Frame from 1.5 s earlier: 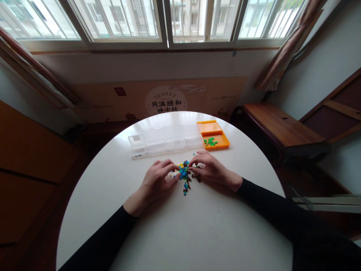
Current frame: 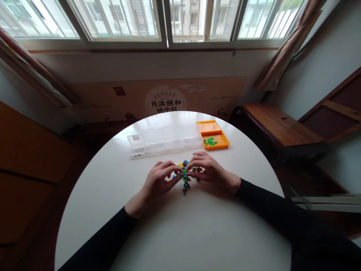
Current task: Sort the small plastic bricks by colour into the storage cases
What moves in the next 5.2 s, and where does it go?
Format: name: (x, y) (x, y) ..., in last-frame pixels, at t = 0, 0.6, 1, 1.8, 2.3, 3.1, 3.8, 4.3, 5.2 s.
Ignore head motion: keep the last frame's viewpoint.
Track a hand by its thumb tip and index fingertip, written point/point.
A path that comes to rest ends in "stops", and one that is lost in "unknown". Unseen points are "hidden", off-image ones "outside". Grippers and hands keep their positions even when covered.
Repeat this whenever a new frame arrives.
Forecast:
small green brick: (184, 173) (185, 173) (210, 140) hidden hidden hidden hidden hidden hidden
small green brick: hidden hidden hidden hidden (185, 169) (184, 169) (185, 169) (199, 150) hidden
right hand: (187, 176)/(187, 173) (187, 173)/(188, 172) (212, 142)/(213, 143) (204, 148)/(203, 148) (186, 175)/(187, 170) (187, 171)/(186, 170) (187, 172)/(187, 170) (201, 151)/(202, 152) (200, 161)/(199, 163)

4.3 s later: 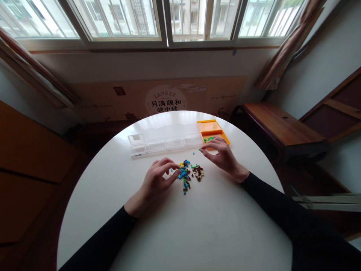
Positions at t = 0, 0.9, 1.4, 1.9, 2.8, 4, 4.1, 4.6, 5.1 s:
small green brick: hidden hidden hidden hidden (185, 174) (191, 163) (191, 163) (193, 160) (202, 146)
left hand: (180, 171)/(180, 170) (180, 175)/(181, 175) (183, 182)/(186, 182) (185, 183)/(187, 181) (184, 174)/(184, 174) (180, 178)/(182, 177) stops
right hand: (202, 150)/(202, 151) (200, 161)/(200, 162) (195, 177)/(193, 176) (194, 175)/(193, 175) (187, 178)/(188, 174) (192, 165)/(192, 167) (192, 165)/(193, 166) (195, 161)/(195, 163) (205, 147)/(204, 148)

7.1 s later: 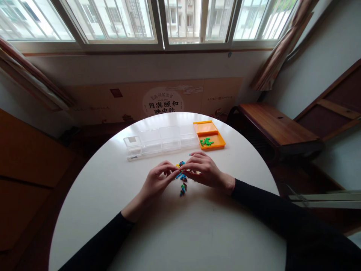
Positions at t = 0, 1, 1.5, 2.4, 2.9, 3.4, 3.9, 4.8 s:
small green brick: (180, 170) (180, 170) (183, 168) (202, 145) (207, 141) hidden hidden hidden
left hand: (180, 172)/(181, 172) (179, 173)/(179, 172) (177, 174)/(177, 171) (178, 182)/(180, 182) (181, 185)/(184, 186) (181, 181)/(181, 181) (179, 175)/(179, 176) (179, 176)/(179, 175)
right hand: (183, 172)/(180, 171) (181, 173)/(182, 172) (183, 171)/(185, 170) (203, 145)/(203, 146) (209, 141)/(208, 143) (199, 152)/(197, 153) (183, 178)/(183, 176) (182, 177)/(183, 175)

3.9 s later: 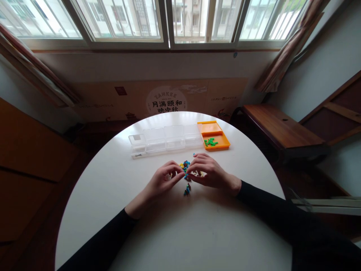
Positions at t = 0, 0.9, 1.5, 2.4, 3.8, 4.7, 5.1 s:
small green brick: (186, 173) (185, 173) (186, 172) (208, 144) hidden hidden hidden
left hand: (184, 174)/(184, 176) (184, 175)/(184, 174) (184, 174)/(184, 173) (187, 187)/(189, 186) (184, 173)/(185, 174) stops
right hand: (188, 177)/(188, 176) (187, 176)/(188, 175) (188, 174)/(188, 174) (209, 144)/(209, 145) (188, 175)/(186, 174) stops

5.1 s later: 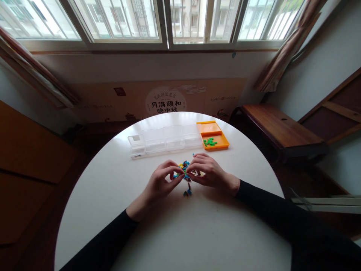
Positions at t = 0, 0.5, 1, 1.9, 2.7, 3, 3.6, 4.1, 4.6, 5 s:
small green brick: (186, 172) (186, 173) (206, 145) hidden hidden hidden hidden hidden hidden hidden
small green brick: hidden hidden hidden hidden hidden (188, 170) (185, 172) (185, 172) (193, 160) (213, 141)
left hand: (184, 176)/(184, 175) (184, 175)/(184, 174) (180, 174)/(181, 173) (178, 173)/(180, 175) (178, 173)/(179, 175) (181, 174)/(180, 174) (182, 173)/(183, 173) (183, 172)/(183, 173) (175, 171)/(178, 170) (178, 172)/(179, 174)
right hand: (187, 176)/(187, 175) (187, 175)/(188, 174) (207, 146)/(207, 147) (197, 167)/(195, 167) (191, 172)/(191, 171) (190, 172)/(189, 171) (187, 175)/(186, 173) (186, 175)/(187, 173) (194, 162)/(194, 163) (215, 139)/(215, 140)

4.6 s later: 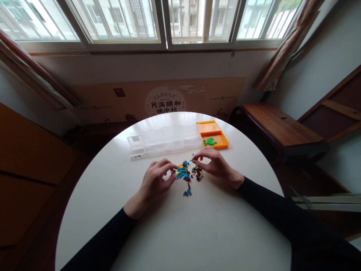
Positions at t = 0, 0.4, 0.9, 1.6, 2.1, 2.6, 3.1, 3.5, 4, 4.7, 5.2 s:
small green brick: (192, 160) (212, 140) hidden hidden hidden hidden hidden hidden hidden hidden hidden
small green brick: hidden (196, 167) (196, 167) (195, 166) (196, 166) (185, 149) (185, 149) (185, 149) (190, 162) (189, 163) (184, 169)
left hand: (174, 171)/(178, 170) (177, 172)/(178, 173) (177, 173)/(178, 173) (178, 172)/(179, 174) (177, 172)/(178, 174) (177, 173)/(178, 174) (177, 171)/(179, 171) (177, 172)/(179, 171) (178, 172)/(179, 171) (178, 172)/(178, 171) (183, 173)/(182, 172)
right hand: (193, 162)/(193, 162) (214, 139)/(214, 140) (199, 165)/(197, 164) (197, 168)/(195, 167) (198, 167)/(195, 168) (198, 166)/(197, 167) (192, 159)/(187, 154) (188, 157)/(185, 150) (193, 164)/(192, 164) (190, 164)/(191, 165) (185, 172)/(186, 171)

